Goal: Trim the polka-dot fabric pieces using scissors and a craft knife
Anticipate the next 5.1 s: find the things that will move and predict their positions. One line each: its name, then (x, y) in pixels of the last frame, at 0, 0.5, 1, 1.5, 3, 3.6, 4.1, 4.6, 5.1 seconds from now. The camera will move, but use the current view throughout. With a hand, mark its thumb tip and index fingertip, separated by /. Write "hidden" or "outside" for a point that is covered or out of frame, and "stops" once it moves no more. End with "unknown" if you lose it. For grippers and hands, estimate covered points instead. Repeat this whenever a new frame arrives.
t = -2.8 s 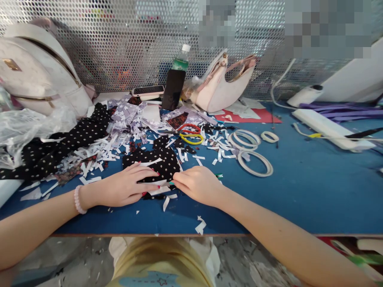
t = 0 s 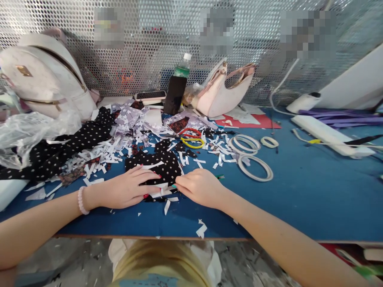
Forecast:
left hand: (144, 194)/(162, 193) (145, 195)/(164, 191) (146, 194)/(162, 189) (145, 194)/(160, 188) (146, 193)/(160, 183) stops

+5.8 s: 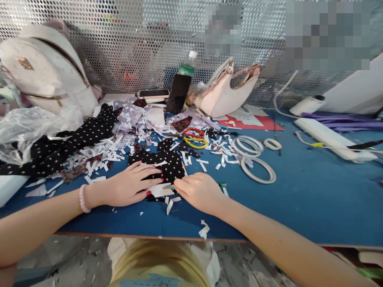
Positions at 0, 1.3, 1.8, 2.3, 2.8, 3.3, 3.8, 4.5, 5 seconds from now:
left hand: (148, 191)/(163, 182) (148, 194)/(161, 192) (148, 194)/(161, 194) (149, 194)/(163, 199) (150, 194)/(156, 196) (148, 193)/(161, 179) stops

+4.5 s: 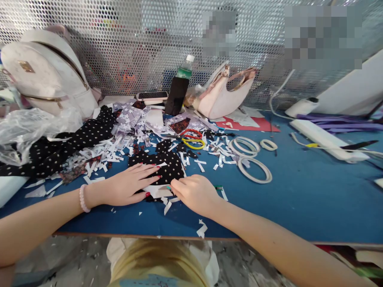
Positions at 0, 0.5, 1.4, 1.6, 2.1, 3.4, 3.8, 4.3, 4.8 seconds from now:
green craft knife: (189, 187) (188, 189) (186, 192) (187, 190) (187, 190) (188, 191) (188, 191) (187, 191) (186, 195)
right hand: (171, 183)/(179, 192) (170, 186)/(177, 193) (167, 195)/(174, 200) (169, 186)/(176, 194) (169, 187)/(177, 195) (168, 189)/(175, 196) (169, 189)/(176, 197) (168, 189)/(174, 196) (166, 196)/(173, 202)

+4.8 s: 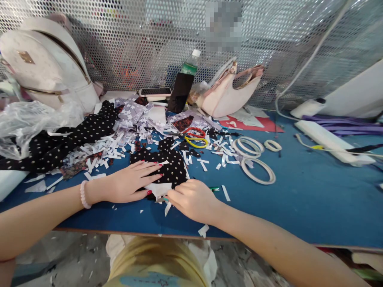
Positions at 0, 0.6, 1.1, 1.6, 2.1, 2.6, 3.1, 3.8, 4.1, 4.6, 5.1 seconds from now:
green craft knife: (189, 194) (189, 191) (191, 192) (191, 191) (193, 187) (194, 185) (194, 185) (200, 181) (204, 180) (204, 180) (207, 168)
right hand: (168, 194)/(175, 200) (169, 190)/(175, 196) (172, 191)/(177, 197) (173, 192)/(179, 198) (176, 188)/(184, 194) (176, 185)/(184, 192) (176, 187)/(185, 194) (181, 180)/(189, 188) (183, 180)/(192, 187) (185, 181)/(193, 189) (188, 168)/(193, 175)

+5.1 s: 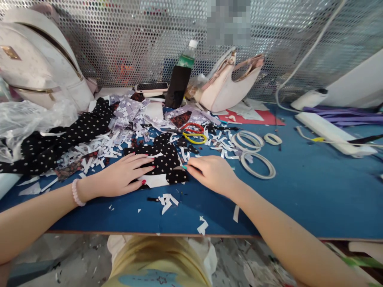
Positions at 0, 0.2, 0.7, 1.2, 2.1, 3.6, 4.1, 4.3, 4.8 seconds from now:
green craft knife: (205, 166) (214, 156) stops
left hand: (144, 181)/(156, 170) (144, 181)/(155, 170) (144, 180)/(156, 170) (145, 179)/(155, 170) (150, 185)/(148, 191) (139, 187)/(146, 194) (139, 194)/(146, 194) (141, 197)/(148, 191) (141, 200)/(156, 193)
right hand: (186, 165)/(191, 172) (200, 153)/(199, 157) (185, 155)/(177, 147) (193, 153)/(186, 156) (172, 191)/(163, 187) (173, 186)/(166, 185) (173, 187)/(166, 185) (174, 187)/(166, 183) (177, 185)/(168, 183)

